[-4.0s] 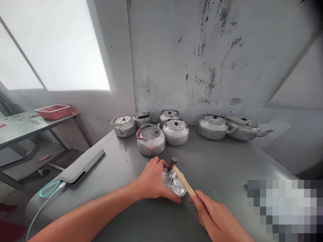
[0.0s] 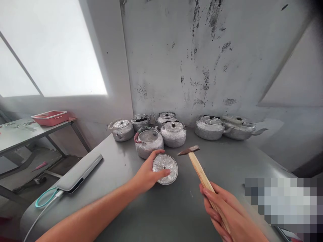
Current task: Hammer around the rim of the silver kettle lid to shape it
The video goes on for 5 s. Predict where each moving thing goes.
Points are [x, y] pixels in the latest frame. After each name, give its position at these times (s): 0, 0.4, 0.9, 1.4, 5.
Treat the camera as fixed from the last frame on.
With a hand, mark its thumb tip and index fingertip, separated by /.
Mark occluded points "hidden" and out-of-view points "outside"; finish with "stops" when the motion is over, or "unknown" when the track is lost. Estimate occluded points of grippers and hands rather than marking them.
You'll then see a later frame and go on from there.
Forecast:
round silver kettle lid: [166, 169] [164, 172] [166, 173] [169, 176] [168, 177]
wooden-handled hammer: [203, 178] [203, 178] [200, 175] [200, 177] [200, 188]
left hand: [170, 174]/[165, 152] [168, 174]/[167, 160] [165, 165]/[162, 169] [171, 161]/[163, 169] [169, 172]/[162, 169]
right hand: [199, 184]/[209, 207] [198, 184]/[207, 206] [206, 183]/[203, 198] [202, 187]/[209, 201] [205, 199]/[207, 219]

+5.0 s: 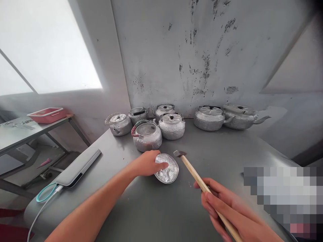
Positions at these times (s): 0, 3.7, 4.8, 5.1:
left hand: [167, 164]/[161, 162] [162, 155]/[158, 163] [166, 166]/[166, 155] [167, 165]/[164, 154]
right hand: [203, 190]/[205, 208] [202, 185]/[192, 182] [200, 184]/[194, 188] [198, 187]/[194, 194]

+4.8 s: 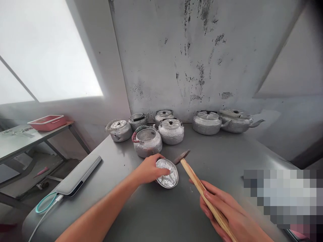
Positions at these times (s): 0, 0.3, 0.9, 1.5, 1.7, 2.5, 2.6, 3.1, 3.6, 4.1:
round silver kettle lid: [167, 173] [166, 172] [171, 175] stops
wooden-handled hammer: [198, 184] [196, 185] [201, 181] [199, 181] [200, 182] [196, 180] [193, 182] [193, 182] [193, 183] [194, 175]
left hand: [167, 172]/[166, 161] [168, 170]/[165, 160] [155, 146]/[153, 155] [161, 159]/[147, 154] [163, 160]/[150, 156] [180, 193]/[172, 162] [180, 193]/[172, 162] [183, 194]/[169, 165] [182, 194]/[169, 166] [176, 194]/[171, 163]
right hand: [200, 189]/[195, 193] [198, 192]/[195, 199] [204, 186]/[203, 199] [201, 187]/[198, 196] [201, 188]/[202, 202] [202, 192]/[198, 198] [199, 194]/[194, 197] [201, 193]/[198, 206] [199, 194]/[195, 202] [199, 188]/[197, 192]

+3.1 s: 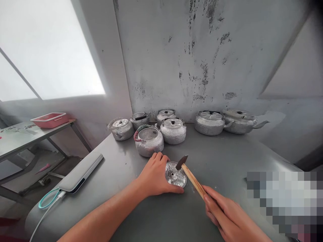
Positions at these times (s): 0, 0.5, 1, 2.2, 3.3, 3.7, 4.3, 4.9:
wooden-handled hammer: [195, 183] [196, 183] [197, 176] [192, 186] stops
left hand: [185, 194]/[171, 165] [184, 194]/[171, 166] [178, 194]/[173, 163] [177, 193]/[175, 164] [180, 194]/[175, 164] [181, 195]/[174, 164] [185, 195]/[176, 160] [184, 198]/[176, 163]
right hand: [203, 194]/[201, 207] [202, 195]/[197, 203] [202, 188]/[200, 193] [196, 189]/[205, 208] [198, 189]/[195, 204] [198, 191]/[197, 206] [199, 189]/[202, 206] [200, 191]/[200, 204]

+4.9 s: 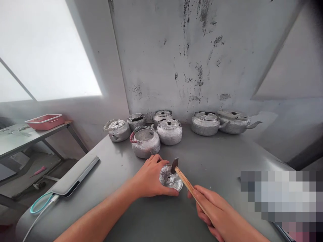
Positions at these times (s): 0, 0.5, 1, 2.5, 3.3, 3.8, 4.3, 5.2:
wooden-handled hammer: [188, 186] [191, 183] [187, 183] [185, 181] [188, 178] [186, 183] [191, 177] [185, 183]
left hand: [179, 198]/[171, 164] [176, 201]/[171, 167] [179, 202]/[170, 166] [178, 201]/[170, 166] [176, 199]/[169, 165] [176, 197]/[169, 165] [176, 199]/[167, 163] [161, 171]/[157, 161]
right hand: [195, 190]/[194, 204] [195, 187]/[199, 202] [190, 186]/[196, 203] [191, 188]/[196, 202] [197, 189]/[199, 207] [195, 192]/[201, 212] [198, 189]/[191, 199] [195, 195]/[194, 212]

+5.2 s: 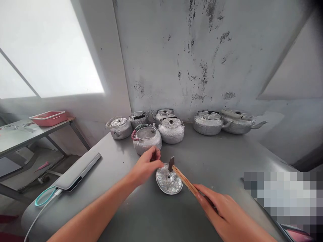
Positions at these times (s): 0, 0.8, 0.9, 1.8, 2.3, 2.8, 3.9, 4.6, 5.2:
left hand: [163, 169]/[158, 159] [160, 166]/[148, 155] [162, 167]/[148, 156] [163, 164]/[150, 154] [163, 162]/[151, 152] [166, 166]/[151, 157] [164, 170]/[149, 157] [167, 173]/[149, 159] [165, 169]/[147, 158]
right hand: [197, 194]/[196, 211] [196, 193]/[194, 209] [196, 192]/[194, 209] [197, 193]/[192, 206] [197, 194]/[192, 207] [198, 193]/[193, 206] [197, 193]/[188, 202] [199, 194]/[192, 206] [198, 194]/[192, 205]

